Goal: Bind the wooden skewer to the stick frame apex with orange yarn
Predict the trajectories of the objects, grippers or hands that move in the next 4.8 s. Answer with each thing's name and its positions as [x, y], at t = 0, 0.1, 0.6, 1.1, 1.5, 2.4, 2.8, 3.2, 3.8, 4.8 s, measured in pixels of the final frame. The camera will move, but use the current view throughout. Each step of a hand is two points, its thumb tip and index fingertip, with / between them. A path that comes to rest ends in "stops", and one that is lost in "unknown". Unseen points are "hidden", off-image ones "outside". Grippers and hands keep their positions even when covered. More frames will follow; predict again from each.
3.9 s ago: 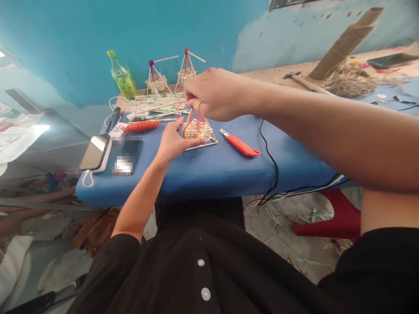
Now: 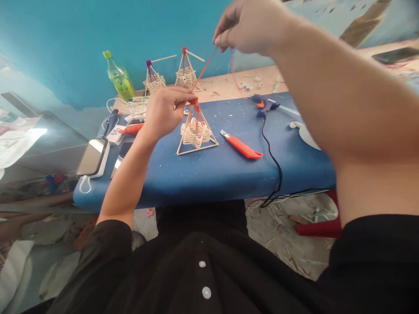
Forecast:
orange yarn strand: hidden [202, 83] [198, 108] stops

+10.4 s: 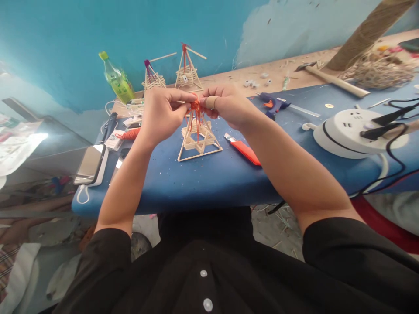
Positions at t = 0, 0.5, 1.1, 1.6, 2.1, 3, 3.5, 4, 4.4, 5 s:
right hand: [194, 105]/[199, 106] [188, 101]/[198, 102] [204, 117]/[203, 120] [196, 117]/[193, 117] [199, 104]/[200, 107] [198, 107]/[202, 107] [194, 103]/[203, 105] [188, 101]/[202, 104] [192, 103]/[200, 107] [198, 111]/[205, 122]

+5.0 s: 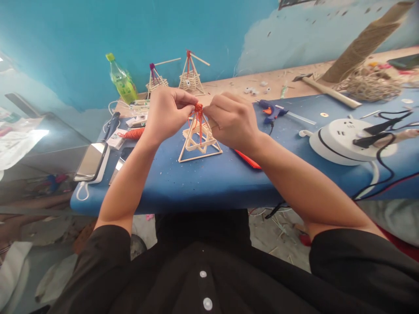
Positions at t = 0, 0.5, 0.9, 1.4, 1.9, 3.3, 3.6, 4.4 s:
right hand: [201, 113]/[208, 124] [206, 115]/[202, 121] [206, 123]/[201, 127] [203, 148]/[201, 135] [204, 147]/[201, 134] unknown

